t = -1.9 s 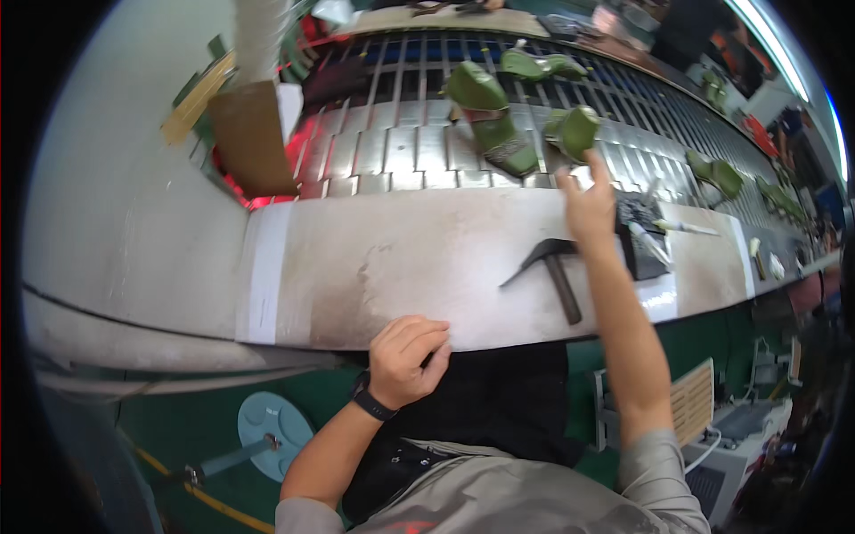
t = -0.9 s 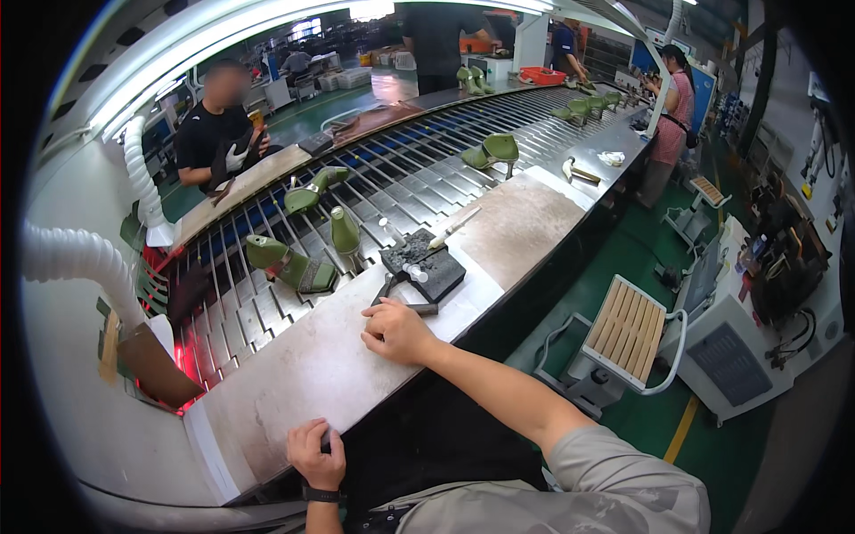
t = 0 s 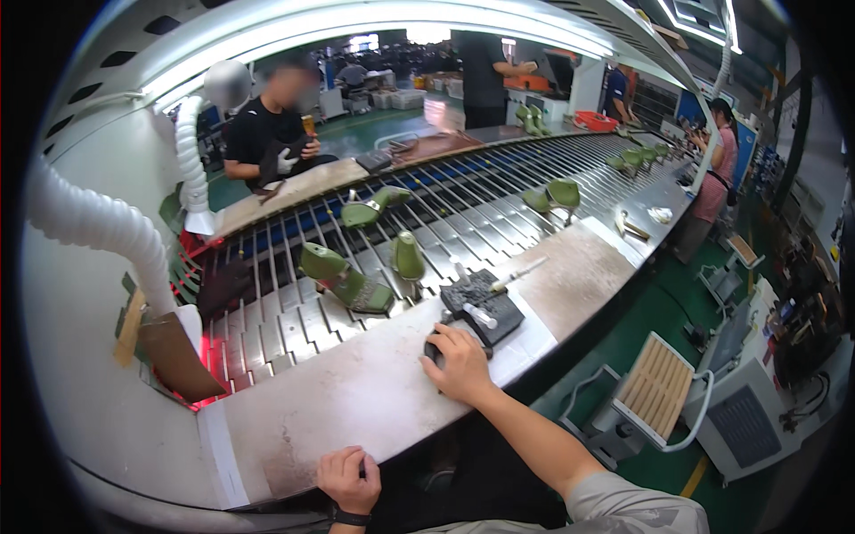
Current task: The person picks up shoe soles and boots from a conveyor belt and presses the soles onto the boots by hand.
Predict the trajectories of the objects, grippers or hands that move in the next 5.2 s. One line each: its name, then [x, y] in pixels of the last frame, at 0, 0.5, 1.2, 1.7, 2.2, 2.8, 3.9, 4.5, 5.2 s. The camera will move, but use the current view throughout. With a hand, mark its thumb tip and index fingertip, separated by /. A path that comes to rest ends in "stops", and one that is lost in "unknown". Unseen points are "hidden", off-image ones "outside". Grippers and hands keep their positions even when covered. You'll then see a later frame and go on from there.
black rubber shoe sole: hidden hidden hidden hidden hidden hidden hidden [256, 334] [291, 401]
left hand: [366, 455]/[362, 452] [360, 453]/[359, 453] [368, 458]/[355, 463] [369, 454]/[365, 453] [363, 456]/[361, 456] [343, 452]/[337, 445] [191, 386]/[172, 370] [271, 342]/[235, 325] [305, 442]/[236, 382]
right hand: [425, 356]/[432, 338] [421, 360]/[427, 341] [420, 364]/[426, 345] [428, 355]/[433, 335] [424, 357]/[428, 337] [429, 358]/[430, 336] [431, 375]/[429, 353] [414, 365]/[415, 347] [310, 410]/[302, 360]

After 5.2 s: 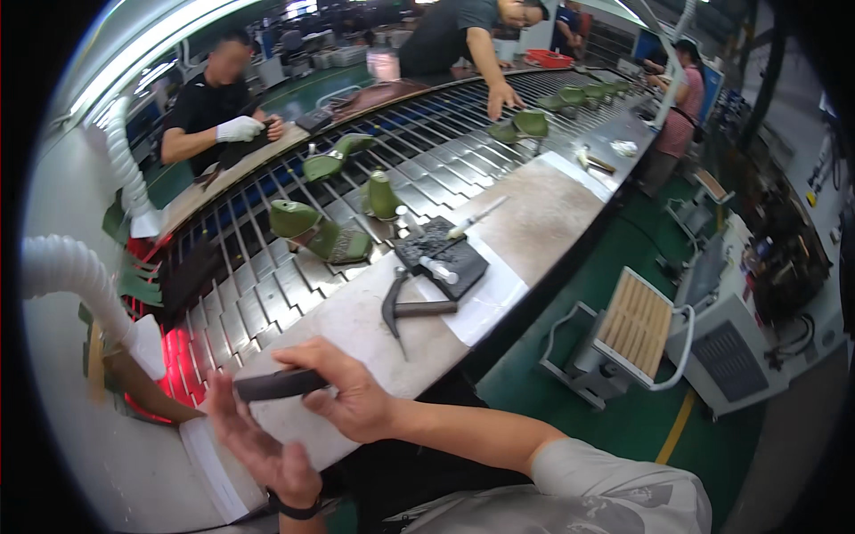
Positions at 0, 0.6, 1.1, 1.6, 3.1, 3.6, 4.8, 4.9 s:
black rubber shoe sole: [278, 384] [331, 439] [313, 444] [333, 440] [268, 411] stops
black suede boot upper: [190, 278] [190, 278] [190, 278] [190, 278] [195, 276] [195, 278] [470, 468] [452, 492]
left hand: [301, 432]/[217, 379] [310, 504]/[314, 479] [306, 532]/[276, 471] [311, 496]/[325, 477] [169, 268]/[158, 268] [170, 289]/[151, 280] [409, 518]/[331, 462] [378, 500]/[320, 438]
right hand: [300, 395]/[280, 339] [335, 461]/[332, 452] [336, 494]/[309, 438] [336, 457]/[347, 455] [417, 362]/[413, 339] [412, 367]/[409, 344] [428, 476]/[415, 485] [442, 477]/[430, 493]

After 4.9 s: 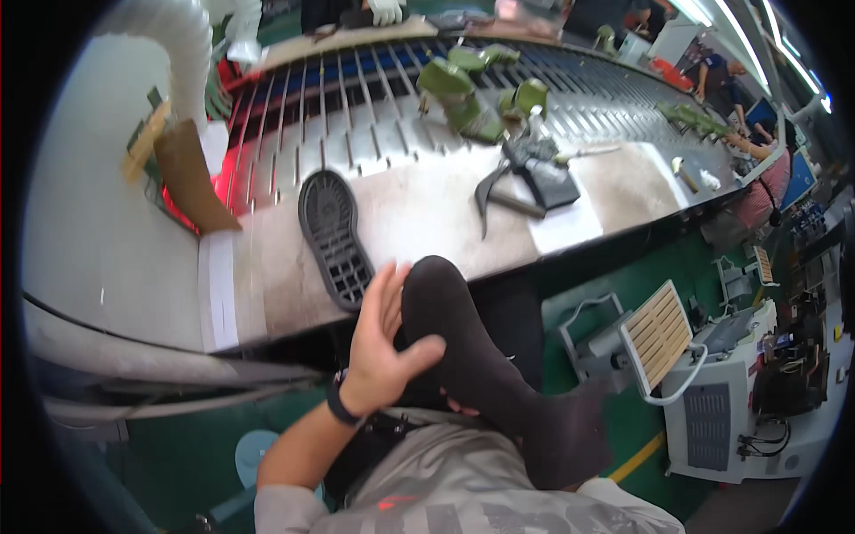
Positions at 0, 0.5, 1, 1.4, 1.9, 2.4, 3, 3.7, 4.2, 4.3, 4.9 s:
black rubber shoe sole: [335, 239] [335, 239] [335, 239] [350, 288] [370, 335] [348, 307] [363, 317] [379, 317] [381, 318] [381, 318] [388, 308]
black suede boot upper: [492, 374] [487, 378] [497, 380] [492, 363] [492, 359] [514, 330] [453, 378] [435, 379] [445, 391] [443, 390] [428, 366]
left hand: [441, 345]/[398, 271] [473, 377]/[434, 276] [420, 255]/[396, 199] [326, 202]/[330, 190] [305, 266]/[370, 265] [260, 252]/[333, 235] [300, 334]/[372, 256] [375, 395]/[393, 267] [379, 390]/[398, 270] [381, 390]/[399, 271] [391, 362]/[401, 264]
right hand: [468, 369]/[446, 384] [519, 330]/[481, 338] [495, 343]/[462, 354] [499, 341]/[462, 355] [476, 331]/[457, 330] [512, 319]/[475, 334] [467, 345]/[434, 360] [440, 390]/[429, 336] [444, 366]/[463, 332] [442, 366]/[462, 330] [428, 366]/[458, 306]

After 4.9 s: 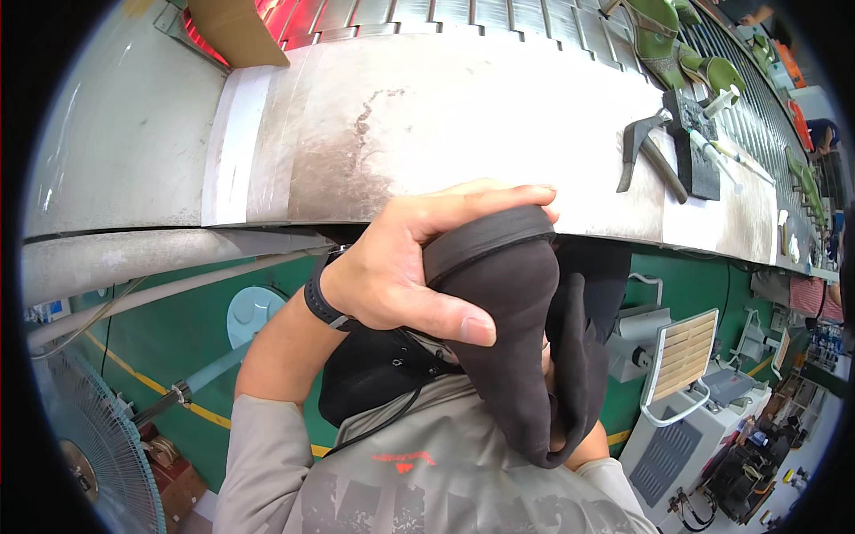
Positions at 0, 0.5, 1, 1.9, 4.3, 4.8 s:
black rubber shoe sole: [486, 238] [489, 231] [528, 232] [538, 248] [618, 58] [625, 53]
black suede boot upper: [518, 354] [523, 351] [556, 343] [560, 339] [509, 135] [530, 110]
left hand: [480, 349]/[536, 185] [506, 307]/[527, 175] [530, 302]/[564, 171] [501, 281]/[520, 212] [574, 159]/outside [554, 129]/[519, 6]
right hand: [501, 327]/[569, 264] [481, 333]/[507, 273] [521, 340]/[493, 311] [490, 312]/[479, 289] [524, 173]/[559, 137] [630, 67]/[676, 14]

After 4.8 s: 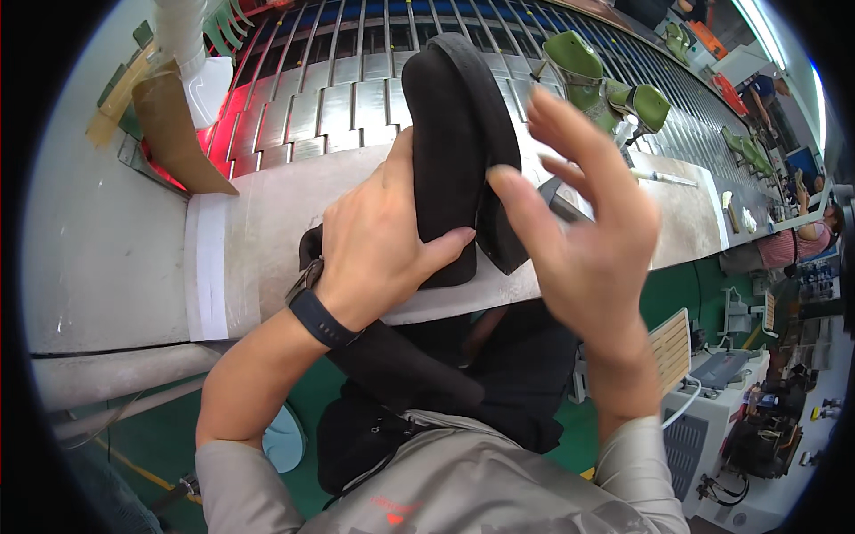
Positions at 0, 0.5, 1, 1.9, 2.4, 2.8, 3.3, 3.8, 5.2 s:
black rubber shoe sole: [500, 154] [511, 157] [470, 129] [466, 138] [481, 148] [481, 148] [488, 141] [486, 162] [495, 159]
black suede boot upper: [434, 220] [440, 210] [422, 214] [423, 235] [432, 202] [435, 197] [436, 195] [440, 197] [378, 206]
left hand: [458, 229]/[411, 125] [459, 234]/[414, 126] [453, 215]/[409, 122] [439, 202]/[406, 123] [451, 217]/[407, 125] [450, 217]/[407, 125] [457, 227]/[408, 128] [452, 225]/[402, 128] [402, 162]/[389, 44]
right hand: [495, 178]/[532, 107] [487, 114]/[474, 50] [459, 140]/[465, 50] [463, 144]/[474, 127] [463, 109]/[492, 132] [455, 114]/[503, 127] [442, 33]/[463, 92] [416, 59]/[486, 83] [560, 46]/[484, 33]

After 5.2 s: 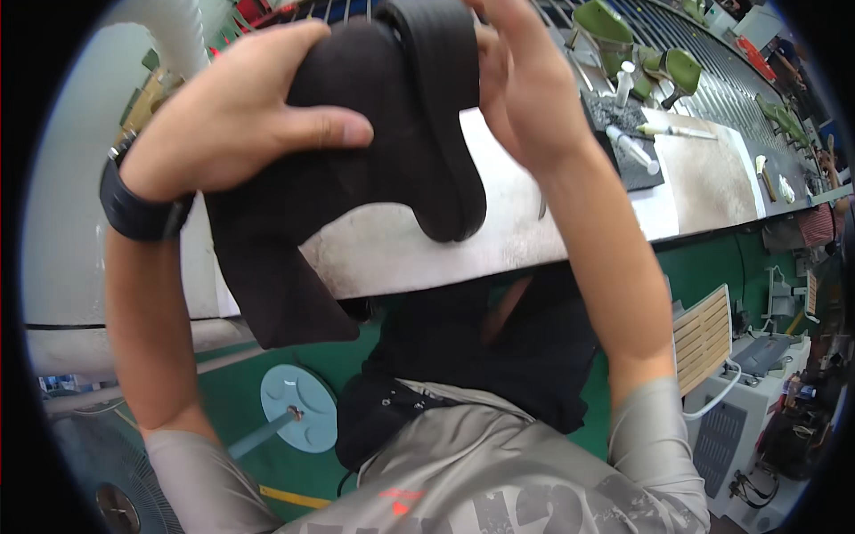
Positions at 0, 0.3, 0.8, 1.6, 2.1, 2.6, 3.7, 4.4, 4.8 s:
black rubber shoe sole: [452, 113] [449, 143] [459, 145] [463, 133] [449, 121] [447, 100] [478, 151] [496, 311] [482, 320]
black suede boot upper: [341, 174] [337, 165] [343, 162] [348, 161] [340, 157] [353, 163] [411, 184] [376, 310] [378, 334]
left hand: [352, 130]/[335, 31] [387, 141]/[337, 60] [411, 143]/[376, 61] [375, 123]/[358, 45] [356, 118]/[342, 21] [371, 129]/[341, 37] [402, 281]/[363, 128] [412, 370]/[418, 335] [420, 386]/[411, 368]
right hand: outside outside outside outside outside outside [500, 136]/[454, 76] [558, 425]/[553, 381] [530, 453]/[540, 426]

